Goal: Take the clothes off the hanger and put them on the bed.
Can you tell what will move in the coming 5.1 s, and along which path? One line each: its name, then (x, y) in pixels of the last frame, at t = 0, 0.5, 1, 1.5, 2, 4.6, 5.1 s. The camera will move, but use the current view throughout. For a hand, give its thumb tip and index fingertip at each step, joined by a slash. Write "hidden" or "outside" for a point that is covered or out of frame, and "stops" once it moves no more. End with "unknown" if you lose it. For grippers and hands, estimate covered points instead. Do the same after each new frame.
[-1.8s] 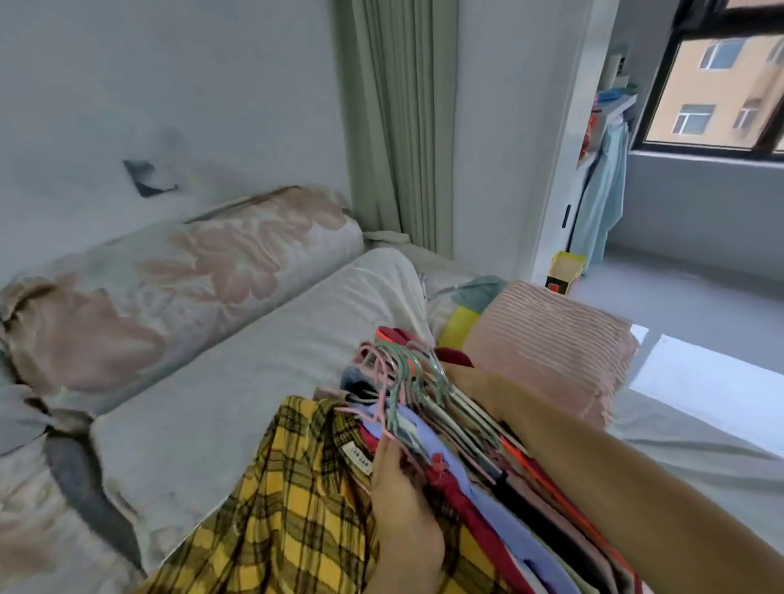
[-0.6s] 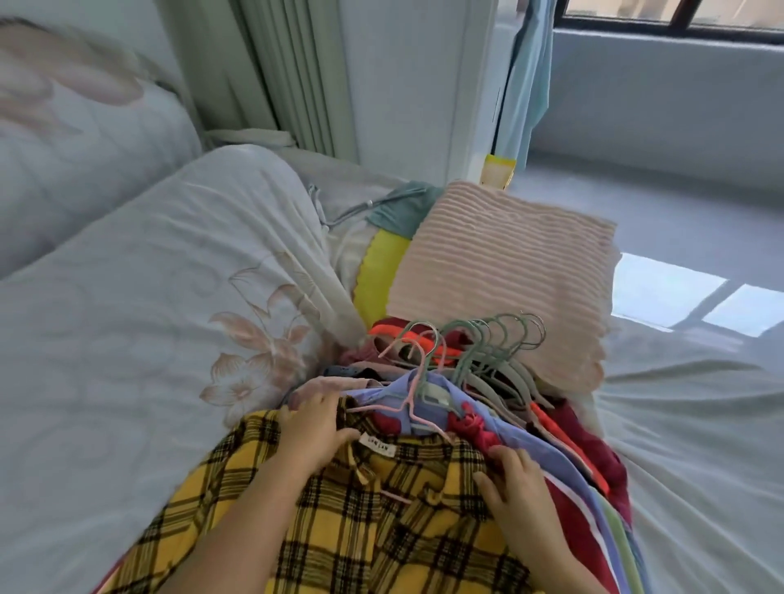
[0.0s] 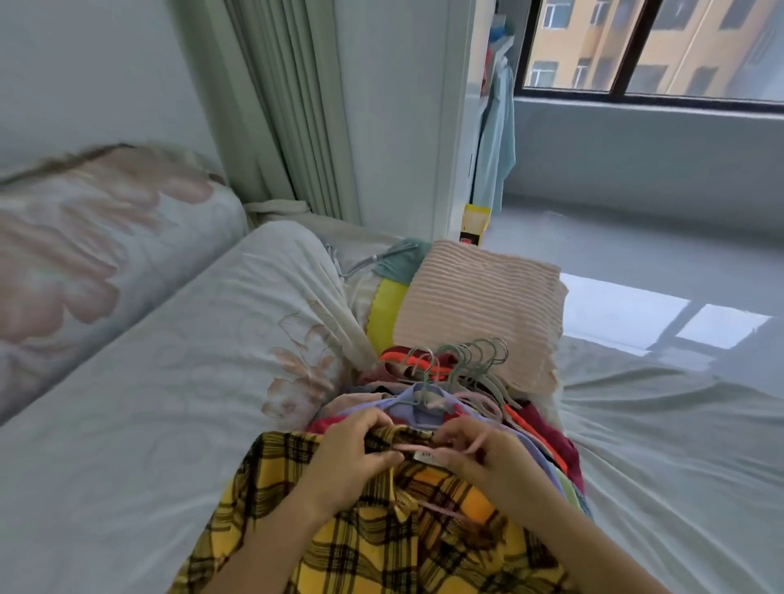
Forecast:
yellow plaid shirt: (380, 533) outside outside outside outside outside outside
pink wire hanger: (435, 459) (519, 527) (703, 519) outside (736, 430) (740, 447) (740, 447)
red jacket with white stripes: (331, 425) (331, 425) (331, 425) (331, 425) (331, 425) (331, 425) (483, 572)
left hand: (407, 451)/(401, 435) (438, 549)/(454, 538) outside outside outside unknown
right hand: (430, 448)/(433, 454) outside outside outside outside unknown

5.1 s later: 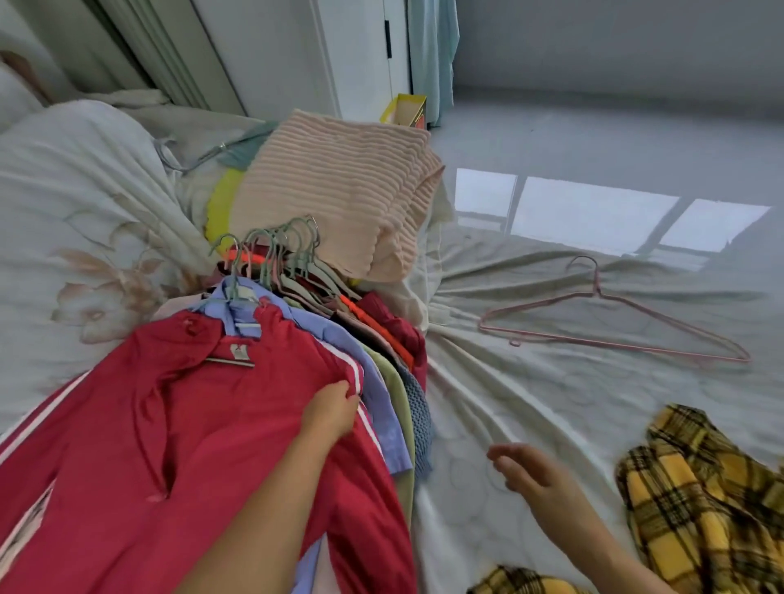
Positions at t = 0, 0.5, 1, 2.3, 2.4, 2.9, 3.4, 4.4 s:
red jacket with white stripes: (202, 459) outside outside outside outside outside outside outside
grey wire hanger: (230, 343) (400, 561) outside outside outside hidden outside (618, 335)
lavender-blue short-sleeved shirt: (263, 312) (263, 312) (263, 312) (263, 312) (263, 312) (263, 312) (263, 312) (222, 459)
white hanger with black grips: (241, 300) (241, 300) (241, 300) (241, 300) (241, 300) (241, 300) (241, 300) (291, 343)
left hand: (358, 390)/(354, 404) outside (529, 547)/(467, 391) outside outside unknown
right hand: (497, 458)/(485, 455) (430, 535)/(437, 561) unknown

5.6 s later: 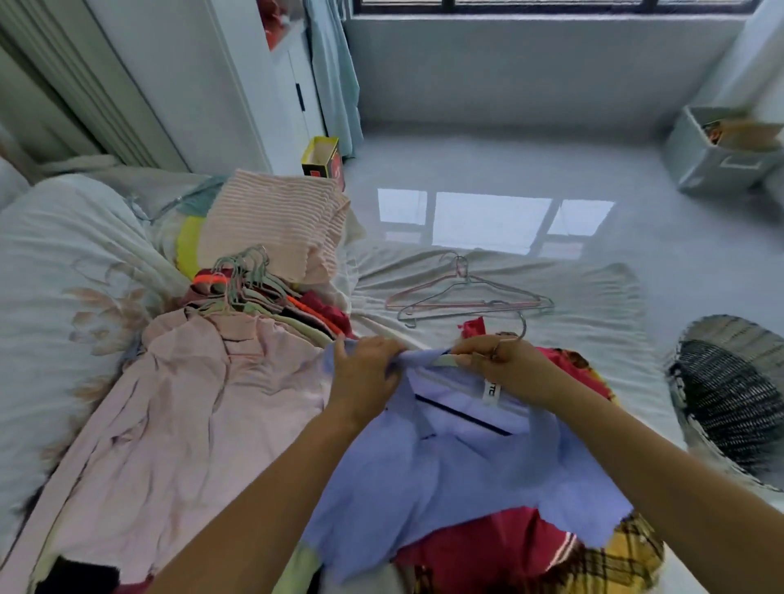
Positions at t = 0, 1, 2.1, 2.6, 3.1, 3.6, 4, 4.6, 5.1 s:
lavender-blue short-sleeved shirt: (453, 459) (499, 436) (481, 421) (464, 391) stops
white hanger with black grips: (466, 380) (532, 364) (593, 282) (497, 313) (468, 315) stops
pale pink blouse: (196, 435) (196, 435) (196, 435) (196, 435) (196, 435) (230, 402) (219, 393) (284, 431) (346, 487)
pink wire hanger: (227, 316) (227, 316) (227, 316) (227, 316) (227, 316) (227, 316) (222, 324) (311, 353) (363, 399)
pink top with cartoon print: hidden hidden hidden hidden hidden hidden hidden (168, 430) (200, 461)
left hand: (400, 368)/(400, 363) (372, 350)/(388, 347) (473, 341)/(475, 336) unknown
right hand: (456, 356)/(444, 357) (621, 381)/(585, 375) (634, 272)/(628, 274) (508, 296)/(506, 295) (469, 306)/(479, 299) (401, 373)/(397, 371) (358, 345)/(349, 344) (304, 350)/(293, 354) (374, 393)/(357, 394)

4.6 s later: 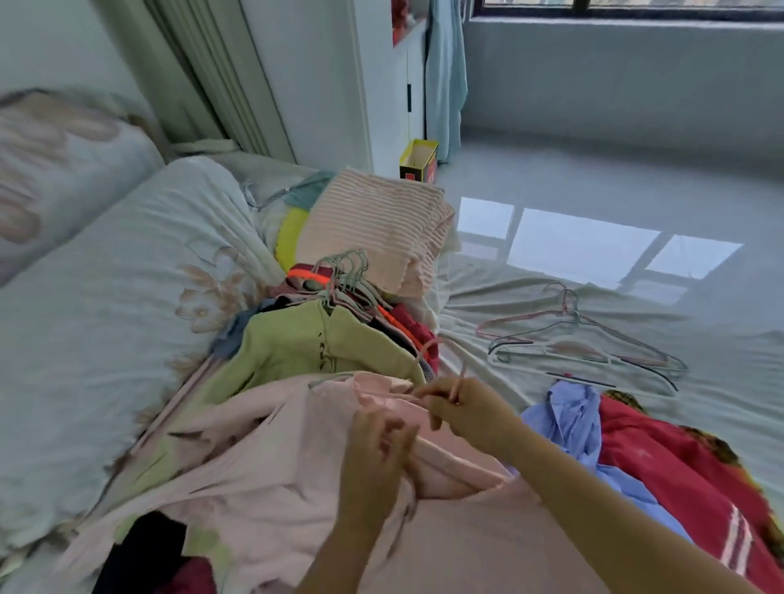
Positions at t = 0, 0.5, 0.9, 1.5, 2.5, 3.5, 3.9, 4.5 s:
pale pink blouse: (404, 502) (449, 561) (452, 581) (479, 569) outside (614, 556) stops
pink wire hanger: (429, 398) (489, 467) (488, 467) (593, 408) outside (644, 403) (606, 351) (609, 337)
pink top with cartoon print: (245, 423) (268, 459) (276, 465) (276, 465) (276, 465) (276, 465) (276, 465) (287, 451)
left hand: (419, 429)/(403, 427) (375, 431)/(377, 431) (317, 363)/(293, 359) (383, 443)/(386, 431) outside unknown
right hand: (423, 393)/(407, 394) (515, 476)/(488, 468) (514, 481)/(490, 477) (671, 425)/(650, 404) outside (685, 393)/(669, 386) (635, 334)/(641, 331) (591, 486)/(584, 484)

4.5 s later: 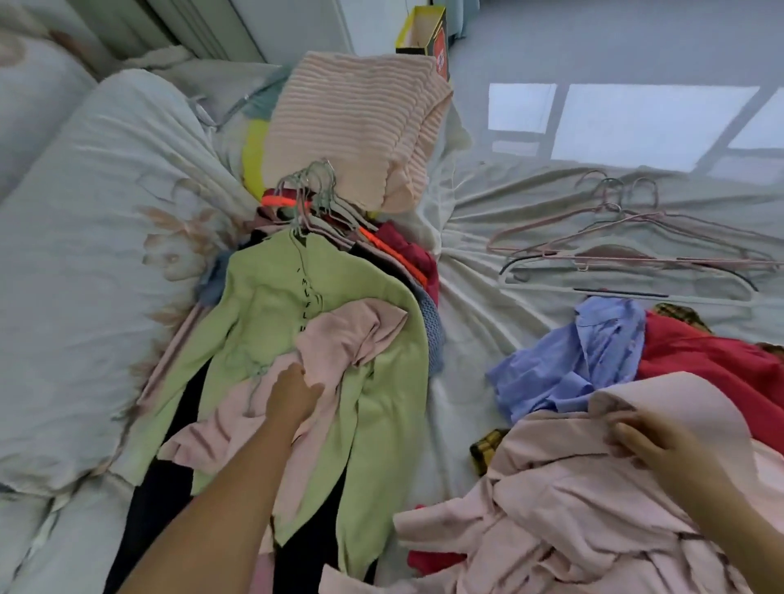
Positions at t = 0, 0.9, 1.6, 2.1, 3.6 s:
pink top with cartoon print: (288, 392) (330, 477) (405, 405) (465, 358) (471, 370)
pale green wire hanger: (263, 380) (337, 453) (254, 304) (313, 220) (301, 265)
left hand: (322, 382)/(300, 369) (303, 506)/(346, 469) (98, 366)/(55, 393) (142, 287)/(115, 367) (43, 315)/outside
right hand: (615, 432)/(604, 432) (347, 471)/(356, 494) (553, 522)/(547, 475) unknown

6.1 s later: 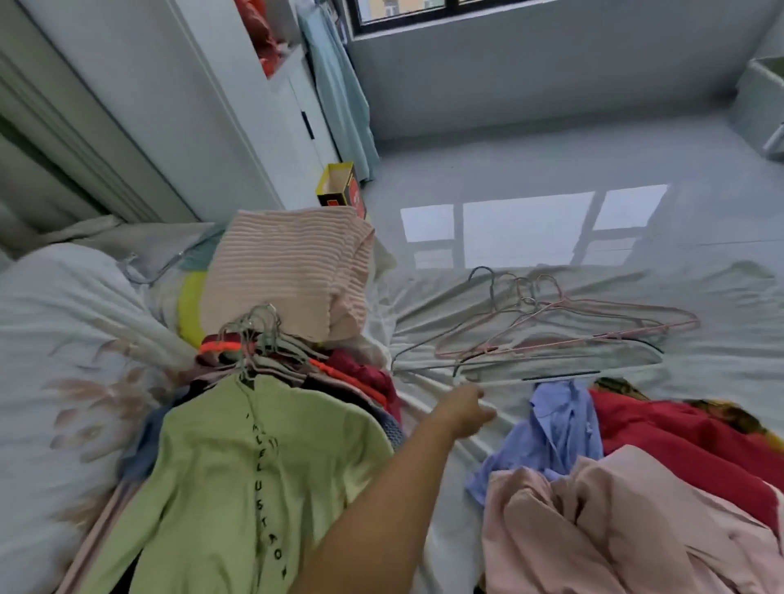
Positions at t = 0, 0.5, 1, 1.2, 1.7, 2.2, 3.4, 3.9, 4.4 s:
light green lettered sweater: (251, 484) (221, 509) (157, 564) outside outside hidden hidden hidden hidden
grey-green wire hanger: (247, 374) (225, 393) (183, 429) (155, 454) outside hidden hidden hidden outside

